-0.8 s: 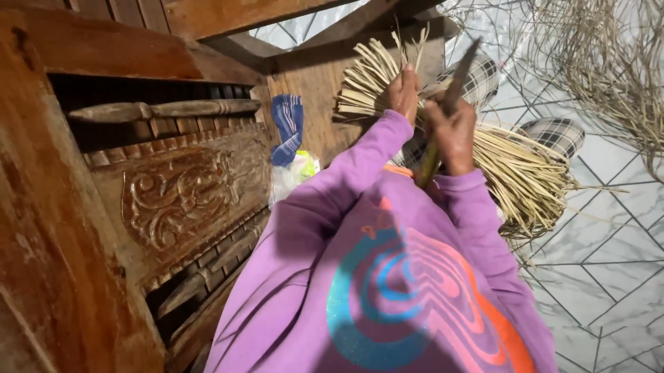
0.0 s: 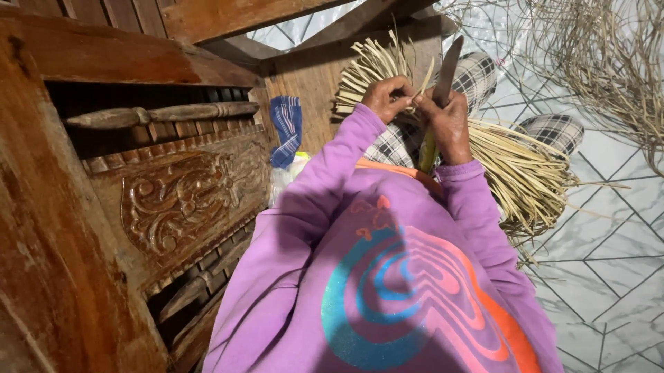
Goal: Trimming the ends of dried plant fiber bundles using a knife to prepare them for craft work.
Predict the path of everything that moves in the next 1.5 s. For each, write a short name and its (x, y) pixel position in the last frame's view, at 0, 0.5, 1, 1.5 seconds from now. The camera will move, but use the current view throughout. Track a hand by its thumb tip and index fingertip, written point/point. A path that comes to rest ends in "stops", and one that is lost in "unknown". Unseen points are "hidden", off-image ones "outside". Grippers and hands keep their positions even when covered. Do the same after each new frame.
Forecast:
knife with yellow-green handle: (439, 102) (432, 111) (433, 130) (430, 118)
left hand: (413, 100)/(414, 93) (414, 94)/(414, 92) (371, 65)/(373, 62) (303, 110)/(309, 109)
right hand: (416, 100)/(421, 107) (409, 103)/(416, 117) (413, 129)/(416, 128) (398, 124)/(411, 94)

